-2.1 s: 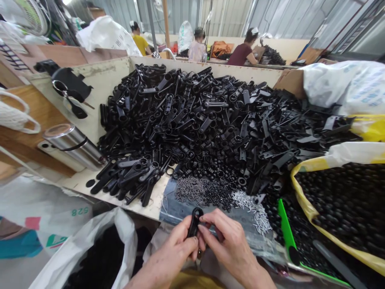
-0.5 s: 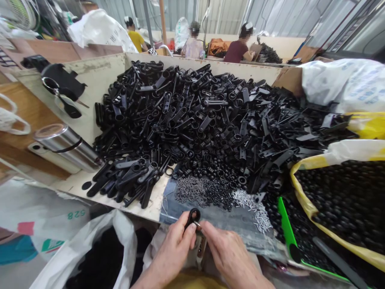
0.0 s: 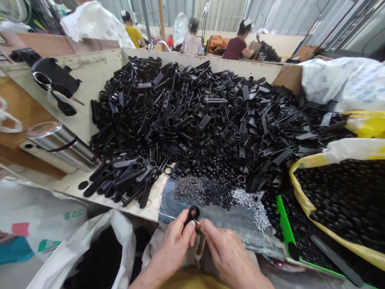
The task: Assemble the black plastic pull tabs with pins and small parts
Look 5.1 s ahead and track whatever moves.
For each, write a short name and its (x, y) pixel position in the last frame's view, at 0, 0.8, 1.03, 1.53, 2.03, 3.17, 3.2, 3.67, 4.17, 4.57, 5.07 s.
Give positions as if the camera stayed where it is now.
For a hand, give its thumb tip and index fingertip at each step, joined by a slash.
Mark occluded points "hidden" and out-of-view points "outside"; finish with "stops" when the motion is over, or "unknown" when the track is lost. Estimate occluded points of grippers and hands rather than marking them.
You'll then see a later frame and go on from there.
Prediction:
black ring-ended pull tab body: (191, 218) (190, 216) (190, 216) hidden hidden (186, 211) (186, 211) (191, 207) (194, 214) (206, 229) (205, 209)
flat black cover strip: hidden hidden hidden hidden hidden (202, 214) (202, 214) (197, 217) (194, 221) (201, 236) (198, 214)
thin metal pin tool: (197, 223) (196, 221) (195, 220) (255, 183) (258, 176) hidden hidden hidden hidden hidden hidden
right hand: (207, 231)/(201, 240) (206, 231)/(199, 232) (205, 232)/(197, 232) (251, 197)/(248, 202) (257, 183)/(256, 191) (201, 222)/(200, 214) (201, 223)/(200, 215) (201, 227)/(196, 216) (201, 223)/(199, 212) (200, 228)/(202, 235) (200, 208)/(202, 214)

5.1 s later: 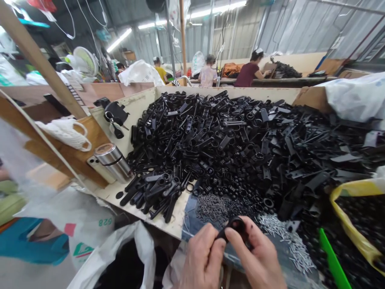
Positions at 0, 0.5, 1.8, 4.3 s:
black ring-ended pull tab body: (232, 230) (174, 194) (176, 206) (176, 206)
flat black cover strip: (224, 235) (172, 198) hidden hidden
left hand: (219, 246)/(216, 233) (173, 201)/(172, 205) (206, 226)/(208, 212) (197, 224)/(201, 212)
right hand: (226, 227)/(229, 235) (190, 189)/(184, 187) (214, 211)/(211, 213) (205, 200)/(192, 202)

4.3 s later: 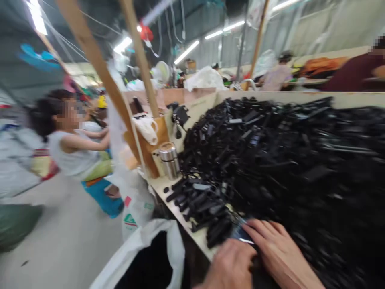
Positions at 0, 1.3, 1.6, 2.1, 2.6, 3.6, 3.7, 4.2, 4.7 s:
black ring-ended pull tab body: hidden (249, 261) (236, 255) (216, 246) (271, 272) outside outside (246, 272) outside
thin metal pin tool: (246, 241) outside outside outside outside outside hidden hidden hidden
left hand: (252, 269)/(260, 256) (237, 257)/(256, 250) (241, 255)/(249, 244) (225, 246)/(226, 239) (256, 260)/(283, 267) (247, 278)/outside (251, 285)/outside (262, 274)/(266, 275) outside
right hand: (265, 240)/(243, 232) (272, 272)/(265, 281) outside (246, 285)/(236, 264) outside outside outside outside outside

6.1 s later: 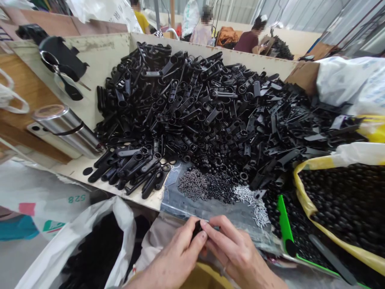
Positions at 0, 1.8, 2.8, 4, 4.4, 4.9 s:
black ring-ended pull tab body: (197, 230) (181, 218) (198, 218) (191, 212) (198, 215) (202, 218)
thin metal pin tool: hidden (240, 227) hidden (237, 220) (230, 222) (221, 224)
left hand: (201, 233)/(200, 220) (191, 221)/(189, 209) (190, 212)/(200, 213) (209, 212)/(200, 222) (212, 214)/(197, 224) (206, 237)/(207, 216)
right hand: (209, 236)/(198, 222) (218, 221)/(210, 215) (239, 200)/(234, 203) (209, 216)/(208, 220) (215, 220)/(211, 221) (213, 220)/(209, 219)

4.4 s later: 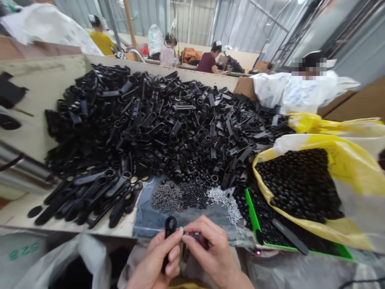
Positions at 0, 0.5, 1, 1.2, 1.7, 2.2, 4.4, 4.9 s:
thin metal pin tool: (200, 231) (192, 236) (186, 235) (184, 235) (178, 234) (176, 235) hidden hidden
left hand: (181, 228)/(171, 244) (179, 256)/(182, 231) (173, 244)/(172, 228) (174, 237)/(173, 229) (172, 230)/(175, 226) (170, 231)/(173, 226) unknown
right hand: (185, 234)/(181, 236) (184, 235)/(180, 235) (181, 237)/(175, 242) (180, 245)/(170, 236) (189, 238)/(177, 235) (190, 240)/(174, 231) unknown

